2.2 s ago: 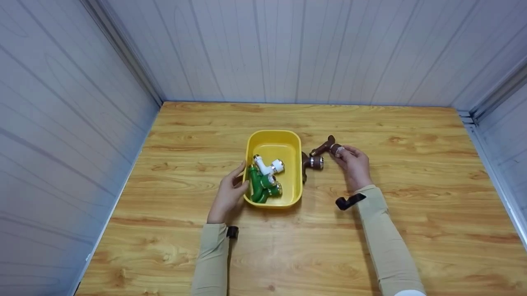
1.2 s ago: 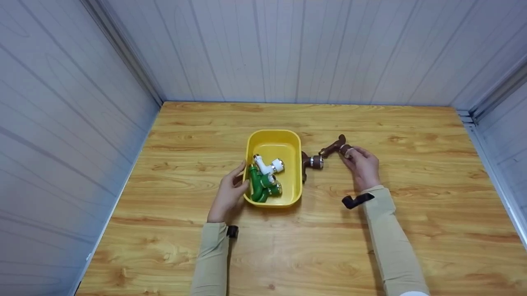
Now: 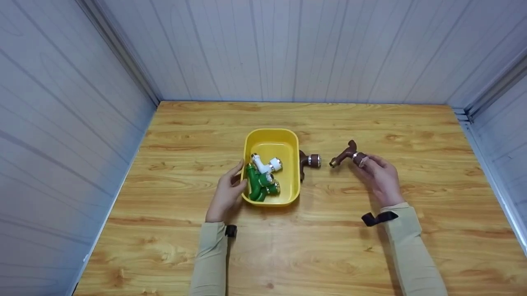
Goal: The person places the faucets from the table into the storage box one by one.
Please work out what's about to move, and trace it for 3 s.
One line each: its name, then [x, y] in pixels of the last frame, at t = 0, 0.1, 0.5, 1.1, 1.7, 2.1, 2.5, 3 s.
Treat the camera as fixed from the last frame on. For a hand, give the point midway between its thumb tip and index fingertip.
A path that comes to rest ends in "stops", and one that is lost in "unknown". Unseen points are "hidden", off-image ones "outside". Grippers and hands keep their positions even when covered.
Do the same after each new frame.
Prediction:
brown faucet: [350, 153] [351, 154] [347, 156] [339, 156] [326, 153] [315, 151] [305, 151] [299, 151]
right hand: [360, 156] [361, 157] [359, 159] [352, 159] [339, 155] [327, 152] [318, 151] [311, 151]

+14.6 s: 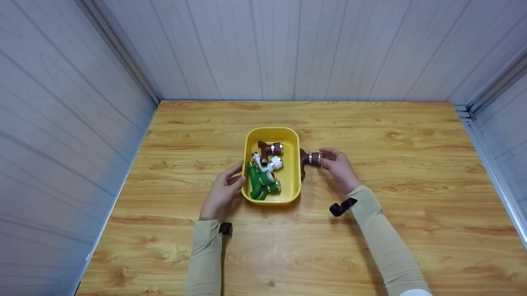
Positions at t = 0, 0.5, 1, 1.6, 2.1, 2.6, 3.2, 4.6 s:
brown faucet: [307, 160] [306, 160] [307, 161] [307, 160] [307, 161] [307, 161] [311, 164] [328, 167]
right hand: [317, 153] [315, 154] [316, 154] [315, 156] [315, 156] [316, 155] [321, 158] [339, 162]

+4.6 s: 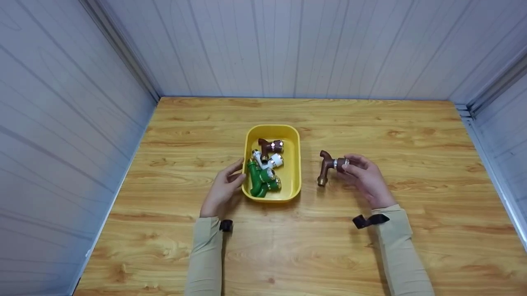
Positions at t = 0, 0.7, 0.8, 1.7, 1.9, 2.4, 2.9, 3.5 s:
brown faucet: [329, 164] [325, 165] [323, 165] [304, 167] [300, 169] [294, 172] [290, 172] [290, 173]
right hand: [340, 160] [337, 160] [336, 160] [316, 162] [312, 163] [303, 167] [298, 167] [294, 169]

